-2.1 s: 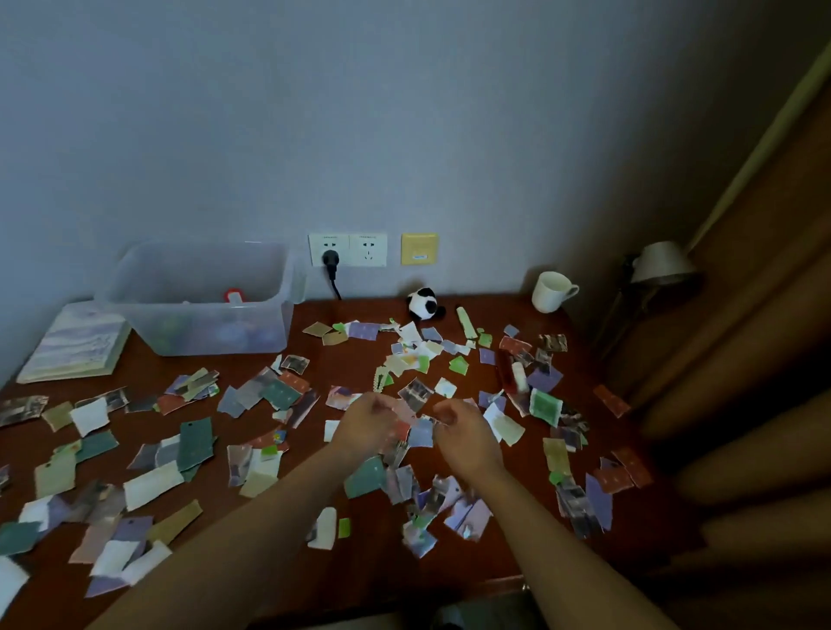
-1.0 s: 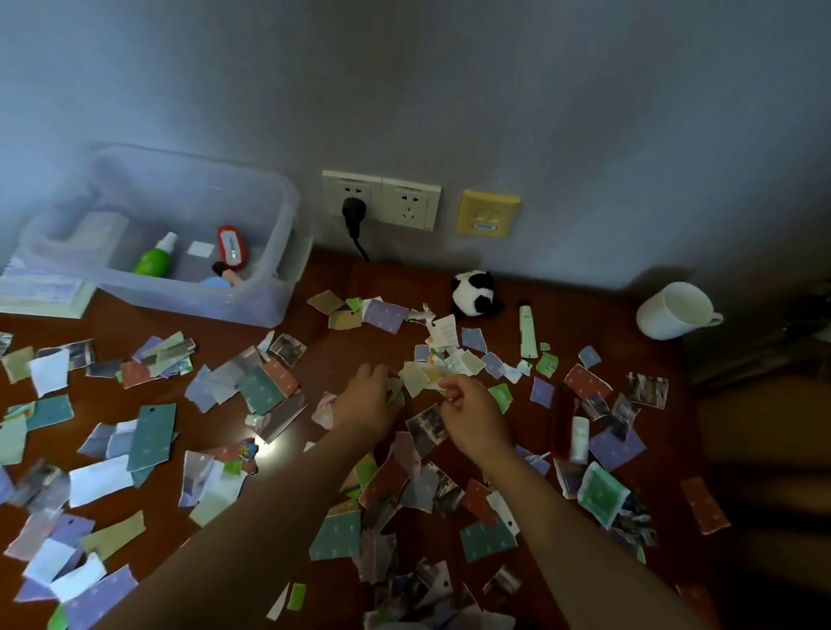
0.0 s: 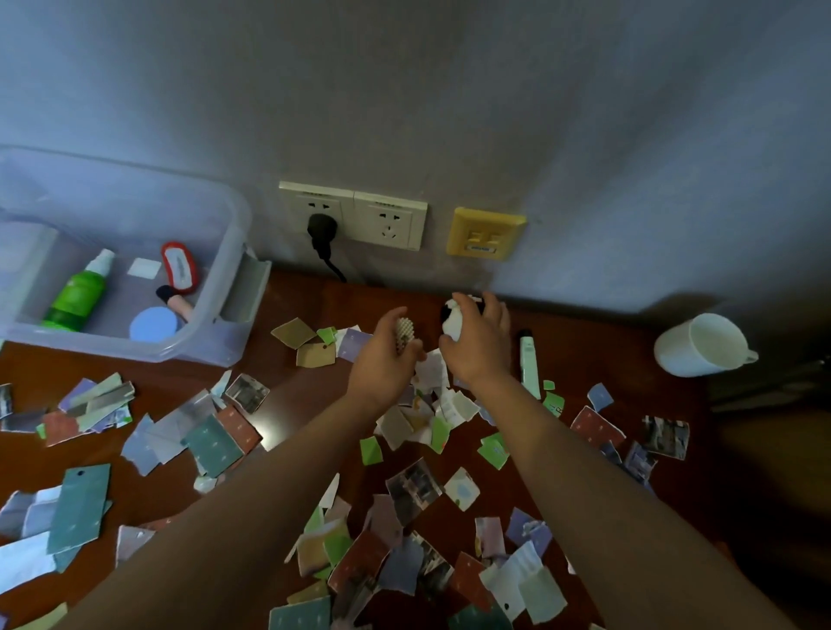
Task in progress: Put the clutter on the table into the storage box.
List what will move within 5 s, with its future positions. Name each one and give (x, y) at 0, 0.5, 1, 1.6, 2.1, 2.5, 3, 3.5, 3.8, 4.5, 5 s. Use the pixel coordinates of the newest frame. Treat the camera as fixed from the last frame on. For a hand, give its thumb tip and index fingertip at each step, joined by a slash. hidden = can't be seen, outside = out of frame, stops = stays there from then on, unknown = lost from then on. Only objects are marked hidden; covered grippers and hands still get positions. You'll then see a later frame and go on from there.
panda plush toy: (460, 318) (462, 319) (434, 382) (156, 341) outside (106, 251) (125, 280) stops
pearl hair clip: (405, 333) (389, 329) (326, 358) (65, 309) outside hidden hidden hidden hidden hidden hidden
left hand: (415, 338)/(401, 306) (400, 333)/(383, 303) (335, 386)/(331, 360) (35, 339)/(66, 334) outside (46, 209)/(95, 240) (40, 196)/(92, 231) (50, 282)/(69, 277) (188, 392)/(206, 391) (522, 555)/(536, 564) (598, 545)/(601, 529)
right hand: (446, 333)/(458, 292) (445, 341)/(455, 298) (410, 408)/(463, 357) (101, 378)/(155, 293) outside (60, 259)/(103, 227) (110, 275)/(127, 250) (139, 334)/(140, 302) (259, 447)/(265, 414) (589, 622)/(583, 585) (664, 603)/(664, 562)

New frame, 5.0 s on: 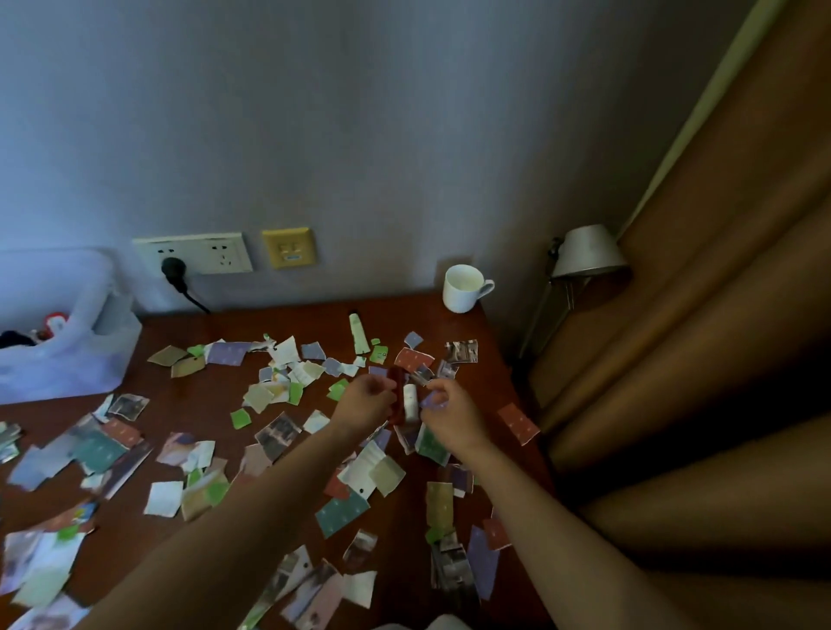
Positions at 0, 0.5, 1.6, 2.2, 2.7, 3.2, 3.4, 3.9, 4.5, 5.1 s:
dark red rectangular case: (396, 391) (396, 391) (405, 379) (340, 350) (95, 348) outside outside (64, 335) (6, 334) hidden
small white bottle: (410, 401) (410, 401) (429, 378) hidden hidden (47, 307) (52, 296) (75, 310) (97, 324) (97, 324)
left hand: (386, 394)/(392, 390) (385, 391)/(382, 385) (417, 383)/(391, 365) (352, 359)/(344, 359) (129, 349)/(122, 362) outside outside (49, 296)/(68, 322) outside/(5, 276) (184, 405)/(186, 388)
right hand: (424, 408)/(424, 387) (411, 398)/(413, 380) (422, 377)/(421, 380) (373, 362)/(371, 375) (186, 339)/(184, 352) (21, 298)/(25, 291) (25, 298)/(46, 273) (66, 307)/(62, 312) (35, 279)/(15, 264) (222, 406)/(239, 373)

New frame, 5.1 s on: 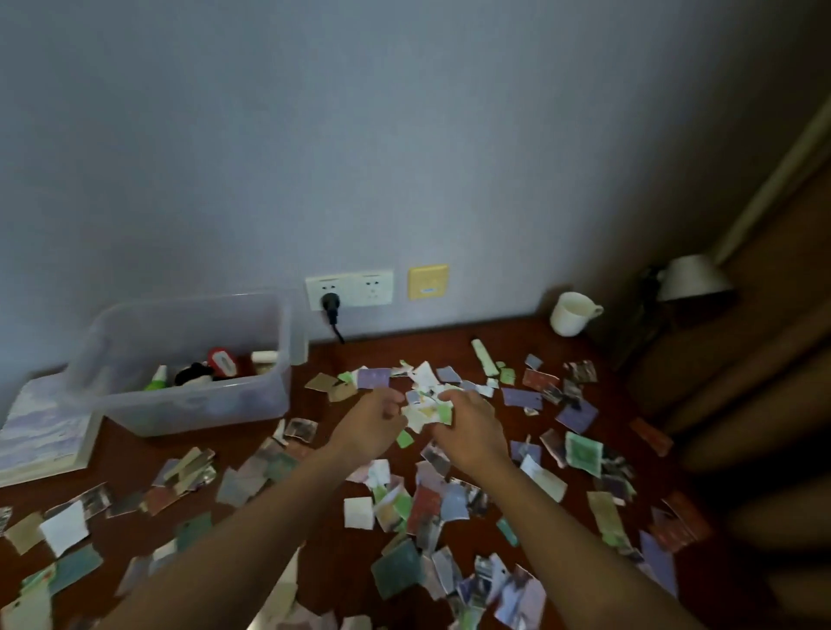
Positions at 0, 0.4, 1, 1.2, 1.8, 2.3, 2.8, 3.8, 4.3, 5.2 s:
green square packet: (583, 452) (583, 452) (583, 452) (578, 446) (552, 400) (521, 352) (531, 358) (331, 349) (253, 328) (255, 385)
pale green tube with black cap: (484, 357) (484, 357) (484, 357) (484, 357) (484, 357) (481, 349) (482, 350) (263, 357) (190, 339) (244, 371)
left hand: (401, 422)/(402, 406) (515, 448)/(514, 429) (566, 445)/(560, 431) (563, 443)/(562, 430) (533, 390)/(527, 387) (495, 353)/(478, 333) (492, 359)/(489, 348) (274, 371)/(275, 342) (192, 348)/(199, 324) (223, 368)/(231, 359)
right hand: (435, 422)/(438, 393) (557, 453)/(557, 424) (590, 451)/(588, 422) (581, 452)/(577, 420) (550, 403)/(548, 397) (517, 350)/(519, 348) (529, 355)/(526, 350) (330, 356)/(323, 349) (245, 332)/(241, 324) (243, 363)/(240, 355)

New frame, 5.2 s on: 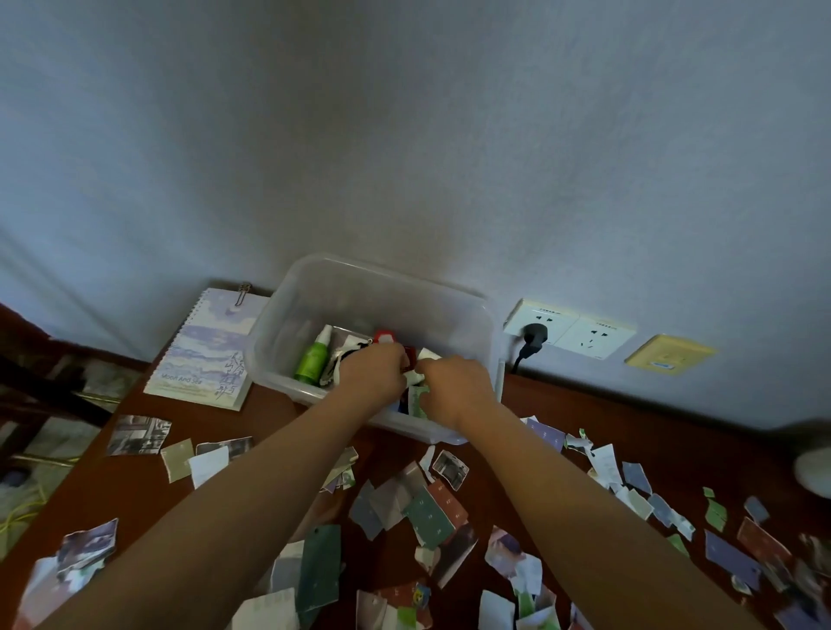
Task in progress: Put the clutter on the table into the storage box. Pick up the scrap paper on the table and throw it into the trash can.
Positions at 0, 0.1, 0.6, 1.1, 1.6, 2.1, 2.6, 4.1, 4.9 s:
green square packet: (418, 399) (419, 404) (424, 408) stops
pale green tube with black cap: (413, 378) (416, 384) (428, 390) (428, 390) hidden hidden hidden hidden hidden
left hand: (398, 372)/(405, 361) (401, 366)/(407, 355) (430, 477)/(434, 434) outside outside outside outside outside outside
right hand: (427, 384)/(421, 367) (430, 385)/(423, 370) (468, 513)/(465, 468) outside outside outside outside outside outside

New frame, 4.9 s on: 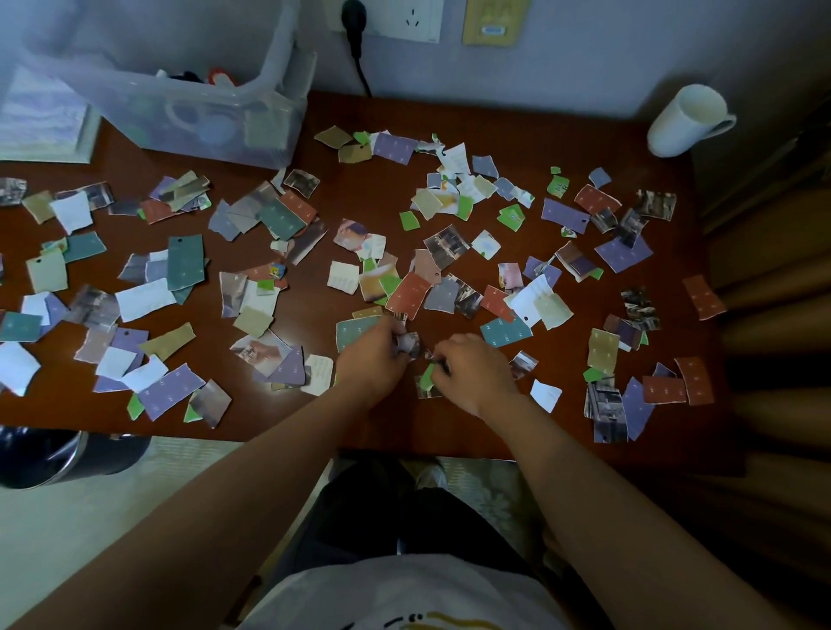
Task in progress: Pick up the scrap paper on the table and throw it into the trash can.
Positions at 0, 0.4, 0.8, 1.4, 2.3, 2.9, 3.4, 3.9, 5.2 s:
bunch of grey and pink paper scraps: (406, 344) (370, 332) (384, 338) (390, 336) (222, 340) outside outside outside outside
small bunch of green and printed paper scraps: (430, 370) (437, 339) (436, 368) (432, 379) hidden hidden hidden outside hidden
left hand: (409, 345)/(403, 332) (377, 327)/(371, 310) (395, 354)/(361, 319) (384, 330)/(376, 332) (221, 364)/(221, 371) outside outside outside outside
right hand: (432, 360)/(433, 351) (447, 309)/(443, 318) (416, 373)/(434, 354) (431, 385)/(435, 381) (295, 364)/(292, 368) outside outside outside outside

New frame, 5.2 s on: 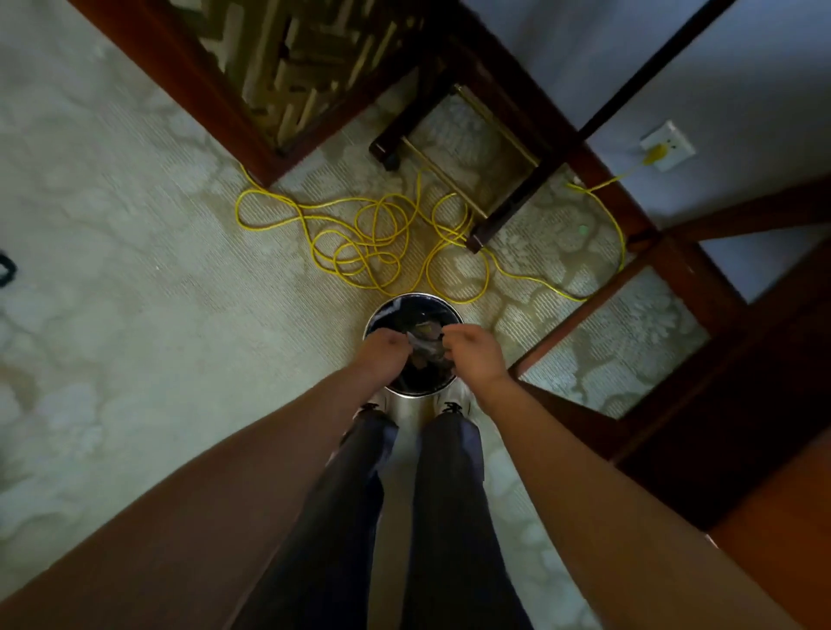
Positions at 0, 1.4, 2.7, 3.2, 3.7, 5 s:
left hand: (406, 348)/(411, 359) outside outside outside outside outside
right hand: (445, 339)/(434, 344) outside outside outside outside outside

